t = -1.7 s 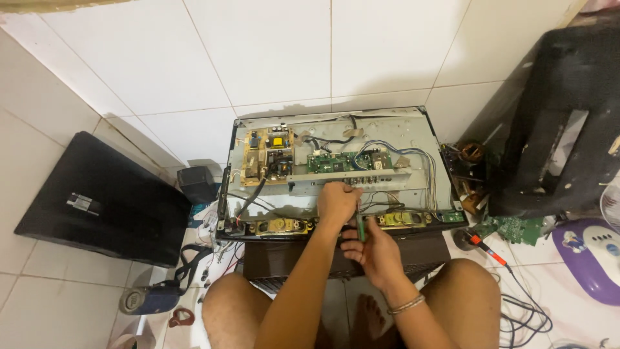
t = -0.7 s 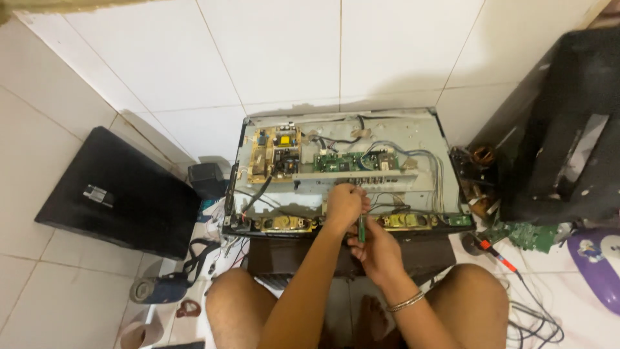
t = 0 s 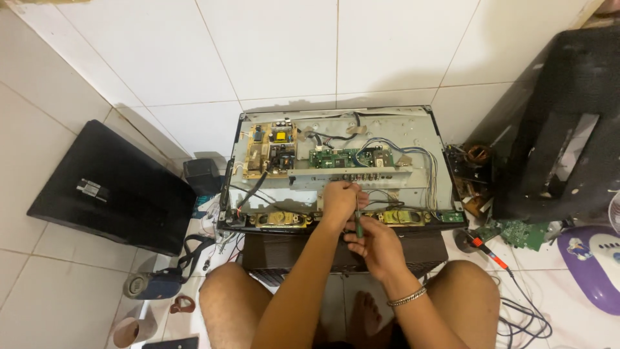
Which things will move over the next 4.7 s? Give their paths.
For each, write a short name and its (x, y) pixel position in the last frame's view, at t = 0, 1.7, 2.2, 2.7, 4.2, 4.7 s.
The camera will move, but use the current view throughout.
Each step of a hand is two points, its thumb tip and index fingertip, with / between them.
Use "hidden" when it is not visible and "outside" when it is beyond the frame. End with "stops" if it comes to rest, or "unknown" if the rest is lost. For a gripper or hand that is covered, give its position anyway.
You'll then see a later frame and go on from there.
green-handled screwdriver: (358, 226) hidden hidden (375, 224) (369, 224) (372, 220)
left hand: (358, 184)/(360, 188) (206, 308)/(208, 314) (214, 298)/(211, 305) unknown

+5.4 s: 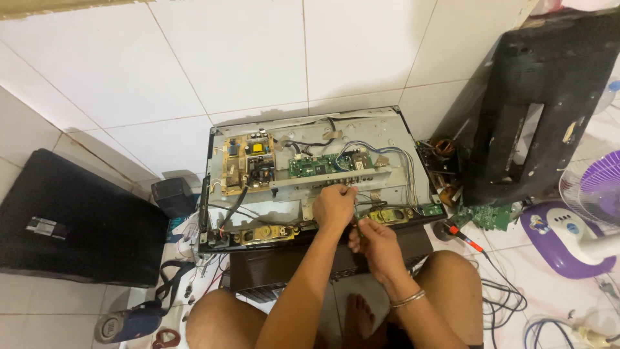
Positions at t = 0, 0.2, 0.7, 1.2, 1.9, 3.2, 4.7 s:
right hand: (360, 223)/(354, 226) (356, 225)/(354, 227) (355, 224)/(357, 237) (360, 224)/(366, 238) (363, 216)/(368, 234) (358, 222)/(363, 237) (359, 226)/(362, 237)

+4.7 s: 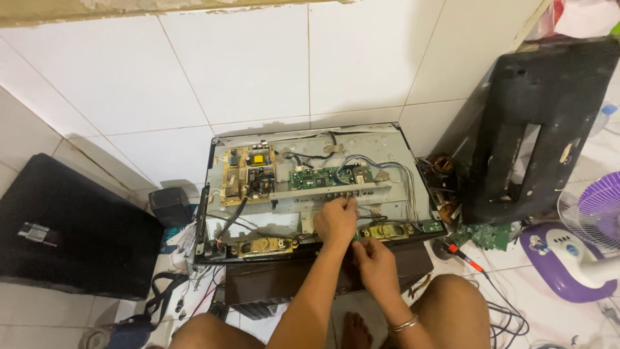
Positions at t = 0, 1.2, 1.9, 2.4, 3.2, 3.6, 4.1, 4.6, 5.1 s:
green-handled screwdriver: (357, 238) (356, 244) (356, 240) (356, 245) (358, 234) (357, 233) (357, 233) (367, 228) (360, 235)
right hand: (357, 242)/(360, 254) (355, 236)/(355, 244) (359, 231)/(360, 244) (356, 231)/(359, 243) (353, 234)/(355, 240) (354, 234)/(359, 238) (354, 234)/(362, 239) (362, 226)/(368, 234) (362, 233)/(361, 243)

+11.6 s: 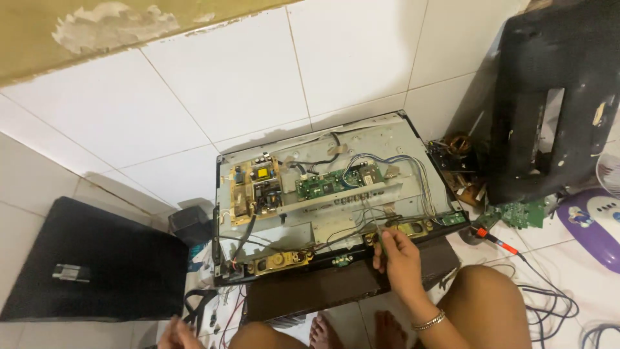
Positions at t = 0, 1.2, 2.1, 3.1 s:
left hand: (180, 322)/(174, 316) (376, 209)/(368, 213) (370, 203)/(371, 217) (369, 198)/(373, 218)

